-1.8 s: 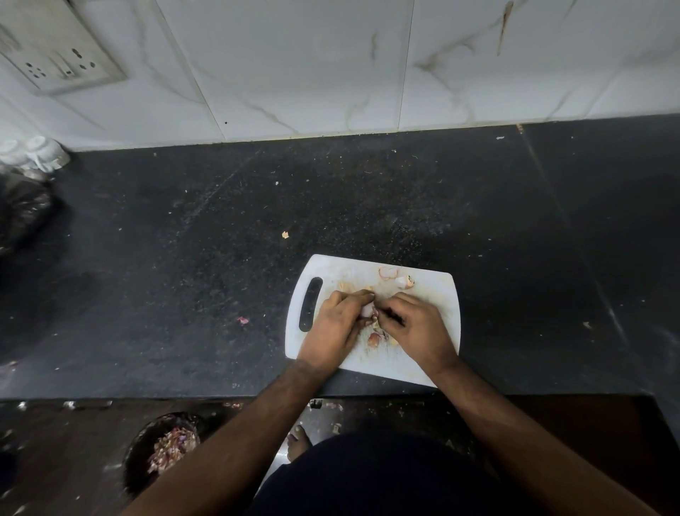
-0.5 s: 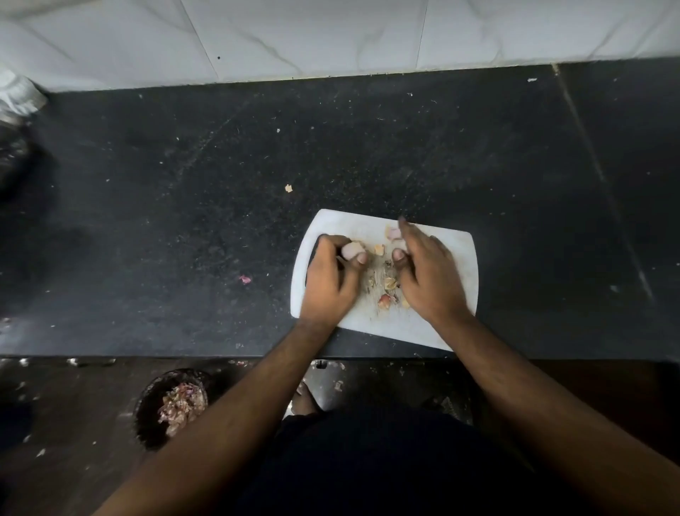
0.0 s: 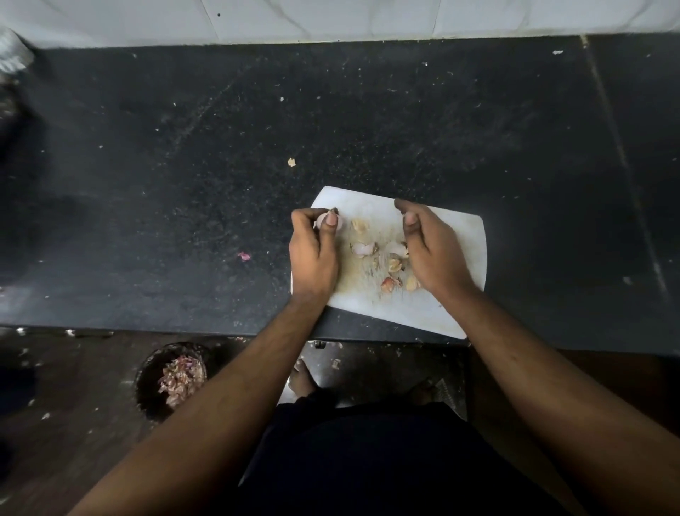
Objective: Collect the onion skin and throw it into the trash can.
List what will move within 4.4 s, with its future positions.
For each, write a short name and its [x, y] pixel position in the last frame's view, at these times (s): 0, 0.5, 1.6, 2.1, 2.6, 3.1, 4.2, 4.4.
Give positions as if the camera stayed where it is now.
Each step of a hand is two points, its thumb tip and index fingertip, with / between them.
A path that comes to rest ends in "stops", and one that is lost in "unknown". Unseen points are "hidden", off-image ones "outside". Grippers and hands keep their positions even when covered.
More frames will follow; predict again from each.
small pink onion: [329, 222] [347, 229] [357, 231] [353, 235] stops
bunch of onion skins: [392, 270] [386, 279] hidden [377, 275] [403, 283] [403, 283] [380, 283] [377, 298]
left hand: [330, 214]/[324, 218] [359, 231]/[345, 221] [357, 241]/[356, 217] [357, 243]/[352, 221] [361, 241]/[353, 217] [361, 240]/[353, 225] [350, 233]/[345, 225] [356, 235]/[349, 220]
right hand: [410, 210]/[400, 200] [393, 270]/[376, 260] [410, 267]/[405, 256] [372, 286]/[367, 262] [458, 231]/[435, 241] [450, 216]/[430, 223] [361, 293]/[357, 265] [363, 305]/[357, 296]

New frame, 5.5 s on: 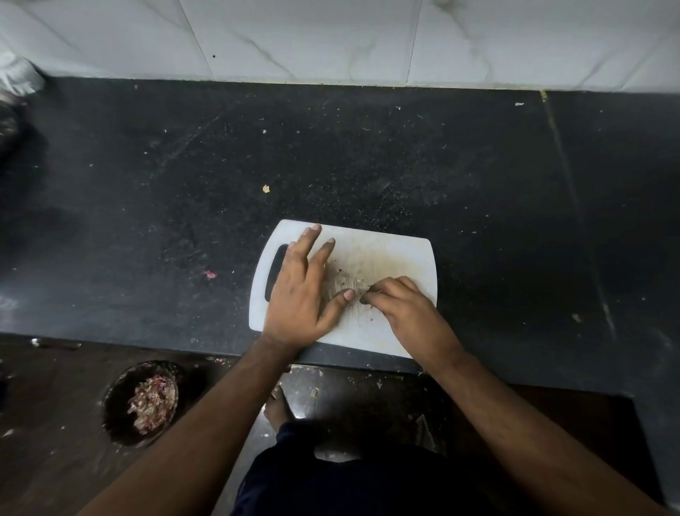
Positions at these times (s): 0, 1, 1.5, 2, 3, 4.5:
left hand: [351, 287]/[329, 242] [356, 268]/[353, 247] [392, 252]/[396, 240] [410, 323]/[373, 262] [383, 261]/[371, 238] [361, 273]/[369, 268]
right hand: [378, 305]/[362, 296] [426, 257]/[407, 292] [442, 258]/[419, 301] [461, 258]/[432, 301] [448, 259]/[427, 301] [439, 258]/[422, 302]

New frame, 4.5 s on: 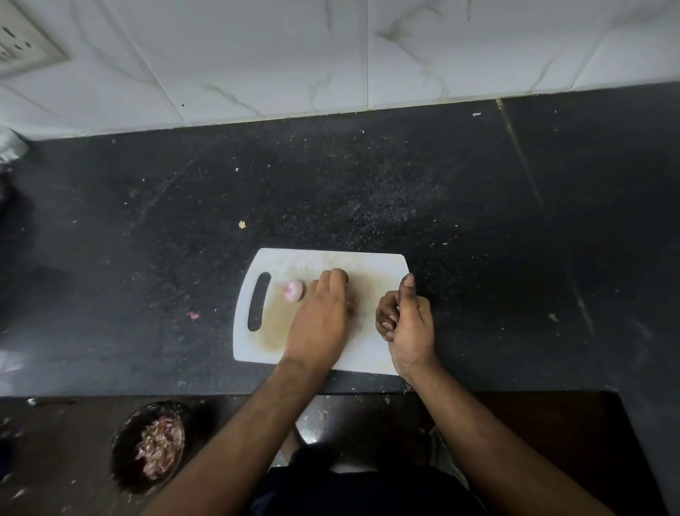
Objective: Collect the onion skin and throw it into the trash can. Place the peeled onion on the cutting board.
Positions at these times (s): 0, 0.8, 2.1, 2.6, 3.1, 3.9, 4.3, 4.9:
bunch of onion skins: hidden hidden [59, 459] outside hidden hidden hidden hidden
left hand: [336, 298]/[344, 292] [335, 287]/[333, 277] [1, 503]/[19, 477] outside outside outside/[18, 457] [120, 401]/[176, 346] [212, 290]/[253, 275]
right hand: [407, 276]/[396, 320] [398, 275]/[390, 318] [60, 436]/[37, 451] outside outside [90, 413]/[71, 422] [242, 346]/[225, 334] [298, 302]/[306, 290]

